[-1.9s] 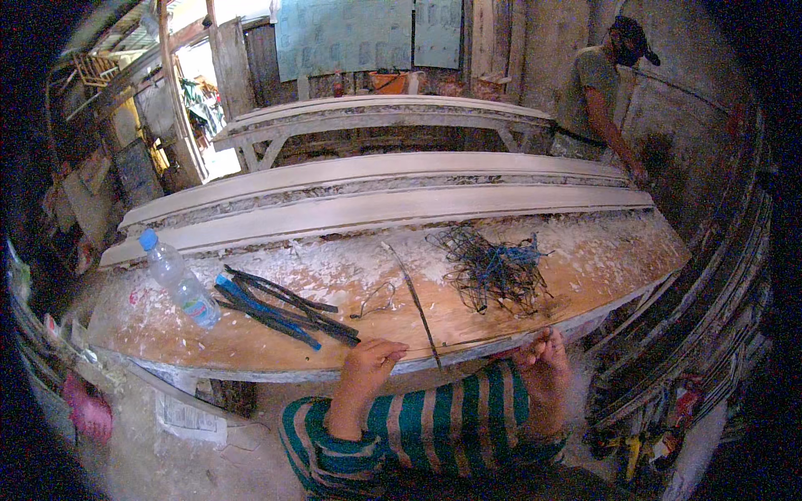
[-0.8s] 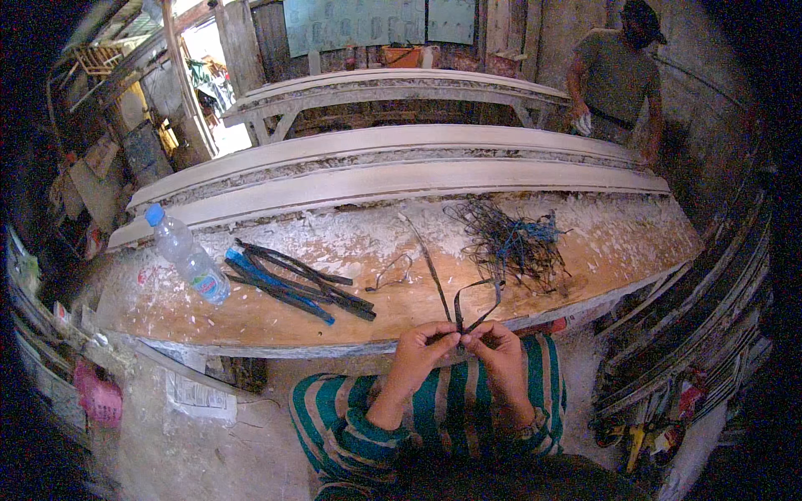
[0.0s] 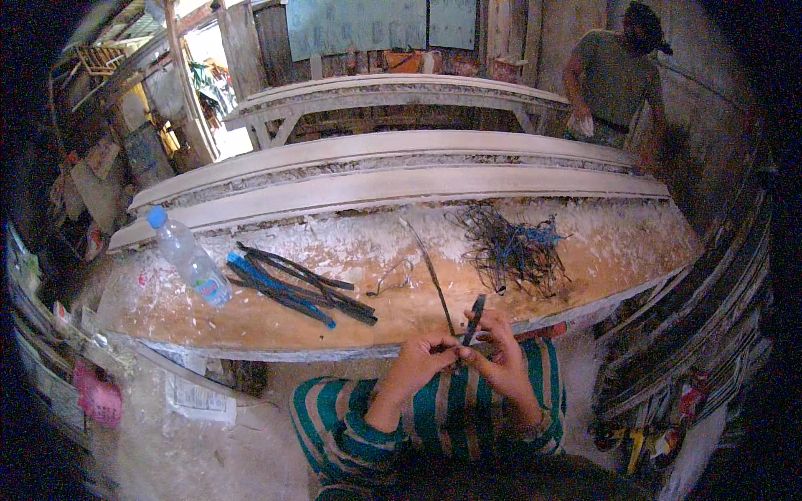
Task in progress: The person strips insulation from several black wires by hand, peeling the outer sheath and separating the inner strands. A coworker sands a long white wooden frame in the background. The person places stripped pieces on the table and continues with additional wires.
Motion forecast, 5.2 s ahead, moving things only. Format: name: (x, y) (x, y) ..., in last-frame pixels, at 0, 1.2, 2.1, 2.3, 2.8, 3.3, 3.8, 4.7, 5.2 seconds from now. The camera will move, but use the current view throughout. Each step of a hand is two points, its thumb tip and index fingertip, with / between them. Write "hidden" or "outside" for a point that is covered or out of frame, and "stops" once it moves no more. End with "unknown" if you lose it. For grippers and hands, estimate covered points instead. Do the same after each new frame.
thin black plastic strip: (474, 322) (445, 299) (411, 312) (413, 318) (429, 314) (427, 324) (444, 323) (468, 308) (478, 314)
left hand: (462, 349)/(462, 350) (449, 334)/(451, 333) (447, 337)/(446, 335) (447, 337)/(448, 334) (448, 342)/(440, 343) (451, 348)/(448, 343) (456, 347)/(448, 344) (457, 343)/(450, 340) (454, 350)/(445, 342)
right hand: (463, 352)/(474, 317) (457, 355)/(455, 344) (459, 345)/(460, 339) (453, 346)/(453, 347) (457, 350)/(455, 356) (467, 350)/(460, 354) (472, 344)/(465, 352) (466, 351)/(471, 348) (463, 368)/(462, 361)

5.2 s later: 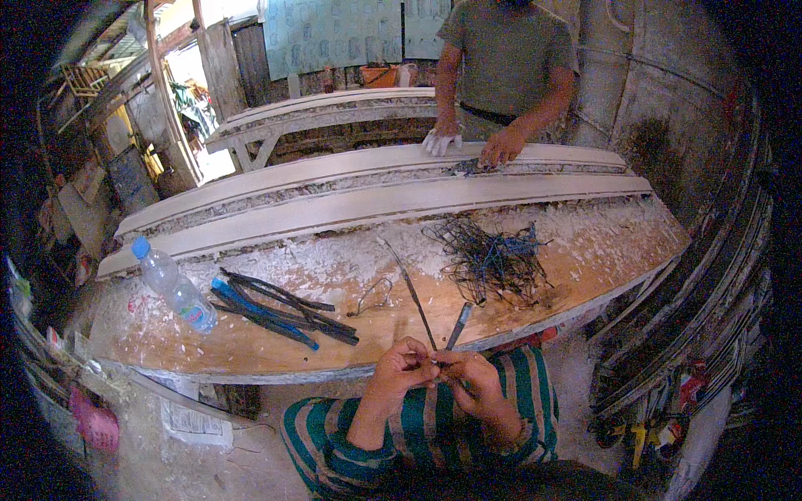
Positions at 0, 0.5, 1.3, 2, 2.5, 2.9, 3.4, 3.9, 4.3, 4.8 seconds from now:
thin black plastic strip: (459, 328) (471, 338) (483, 351) (455, 350) (475, 342) (475, 342) (478, 342) (459, 344) (448, 358) (447, 358)
left hand: (437, 366)/(427, 358) (437, 371)/(425, 358) (437, 370)/(431, 356) (440, 370)/(443, 363) (439, 364)/(430, 357) (433, 361)/(430, 357) (444, 365)/(438, 350) (441, 358)/(434, 350) (440, 359)/(438, 353) (446, 368)/(442, 356)
right hand: (448, 382)/(445, 376) (448, 384)/(442, 376) (452, 381)/(448, 370) (448, 362)/(448, 363) (446, 366)/(444, 356) (444, 368)/(444, 357) (453, 360)/(457, 358) (450, 361)/(450, 362) stops

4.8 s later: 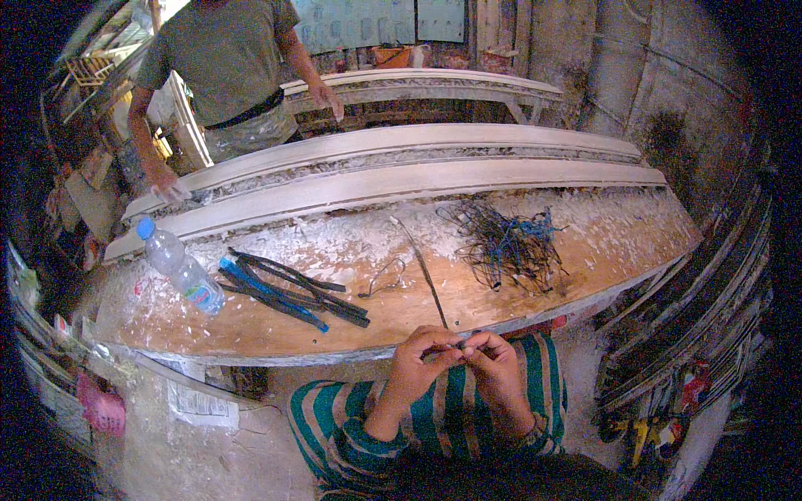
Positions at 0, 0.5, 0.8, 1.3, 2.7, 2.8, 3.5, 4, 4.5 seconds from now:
thin black plastic strip: (460, 343) (460, 345) (471, 343) (471, 343) (473, 332) (473, 331) (501, 353) (429, 350) (445, 355)
left hand: (458, 354)/(455, 341) (451, 356)/(451, 352) (440, 334)/(442, 336) (461, 359)/(461, 326) (440, 344)/(434, 336) (438, 343)/(432, 335) (485, 395)/(476, 387) (407, 331)/(398, 331) (431, 348)/(425, 344)
right hand: (465, 350)/(465, 348) (459, 356)/(472, 347) (462, 360)/(480, 357) (473, 353)/(484, 347) (507, 341)/(501, 311) (507, 342)/(500, 316) (496, 334)/(502, 316) (460, 377)/(455, 368) (461, 375)/(464, 371)

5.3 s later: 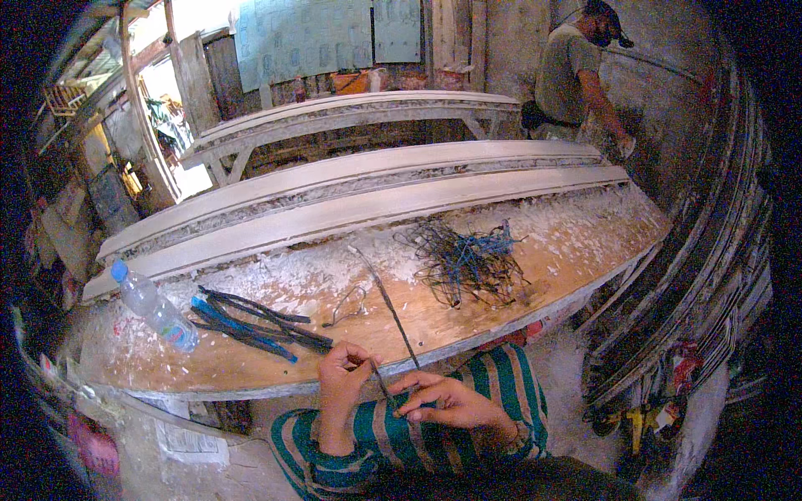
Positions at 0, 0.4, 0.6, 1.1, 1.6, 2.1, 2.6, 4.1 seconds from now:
thin black plastic strip: (387, 392) (409, 384) (429, 376) (427, 367) (393, 385) (454, 365) (390, 388) (392, 391)
left hand: (376, 359)/(365, 362) (395, 372)/(392, 367) (418, 392)/(413, 388) (407, 381)/(392, 383) (376, 359)/(372, 359) (452, 406)/(436, 401) (374, 359)/(366, 361) (376, 360)/(375, 357)
right hand: (415, 420)/(407, 413) (421, 414)/(422, 404) (433, 373)/(442, 366) (442, 357)/(439, 352) (413, 412)/(407, 406) (457, 350)/(461, 341) (415, 418)/(405, 410) (398, 420)/(397, 410)

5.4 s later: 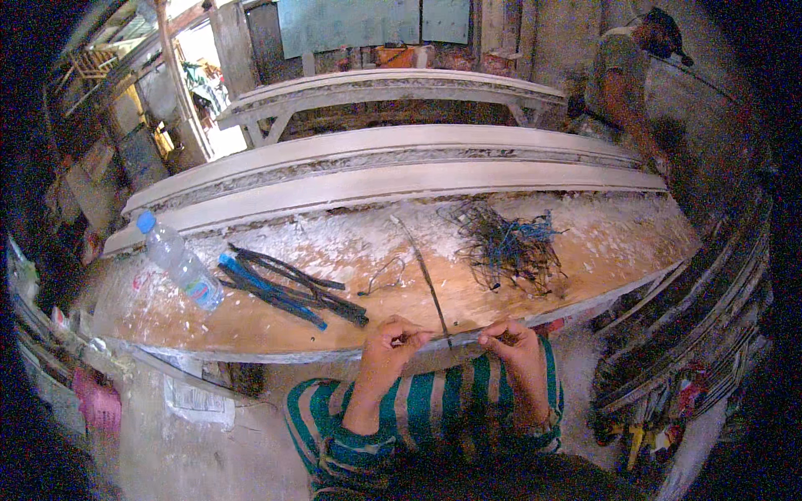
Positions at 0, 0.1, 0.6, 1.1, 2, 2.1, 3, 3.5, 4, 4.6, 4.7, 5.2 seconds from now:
thin black plastic strip: (457, 333) (448, 335) (409, 348) (502, 278) hidden hidden hidden hidden hidden hidden hidden hidden
thin black plastic strip: (426, 274) (426, 274) (426, 274) (426, 274) (436, 290) (434, 293) (447, 358) (479, 331) (429, 280) (427, 237) (425, 239) (422, 247)
left hand: (429, 336)/(426, 332) (420, 329)/(418, 329) (391, 313)/(388, 318) (396, 314)/(397, 312) (410, 330)/(419, 306) (417, 339)/(434, 313) (396, 338)/(405, 330) (406, 334)/(411, 326) (411, 318)/(413, 315) (417, 287)/(418, 284) (419, 288)/(419, 285) (423, 295)/(424, 289)
right hand: (481, 340)/(485, 339) (475, 343)/(478, 344) (430, 377)/(435, 377) (512, 291)/(513, 291) (459, 345)/(456, 336) (460, 352)/(458, 343) (506, 381)/(503, 380) (581, 334)/(576, 329) (487, 311)/(485, 307) (434, 288)/(437, 288) (432, 289)/(434, 289) (428, 293)/(431, 290)

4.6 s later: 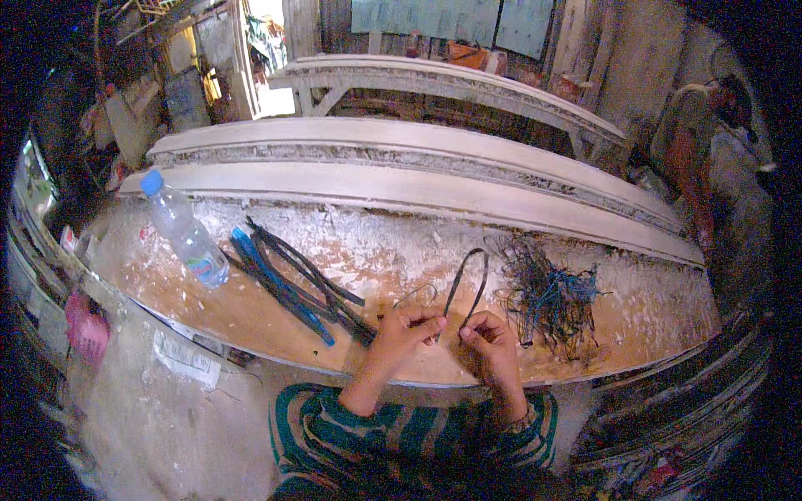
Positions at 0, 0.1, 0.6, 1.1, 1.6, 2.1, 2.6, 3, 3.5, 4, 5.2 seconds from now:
thin black plastic strip: (470, 269) (468, 271) (462, 279) (457, 283) (436, 280) (434, 281) (414, 296) (415, 325) (455, 285) (485, 304) (466, 318)
left hand: (445, 323)/(446, 317) (446, 325)/(447, 319) (449, 333)/(451, 325) (453, 334)/(450, 330) (440, 322)/(442, 322) (441, 322)/(442, 321) (446, 330)/(448, 325) (451, 342)/(449, 333) (446, 332)/(441, 328) (446, 334)/(448, 331) (453, 341)/(452, 331)
right hand: (464, 329)/(467, 330) (460, 330)/(463, 330) (455, 333)/(459, 330) (454, 333)/(461, 333) (451, 342)/(449, 334) (449, 347)/(445, 336) (459, 335)/(460, 332) (459, 335)/(457, 336) (457, 341)/(460, 337) (451, 351)/(450, 346) (464, 337)/(466, 336)

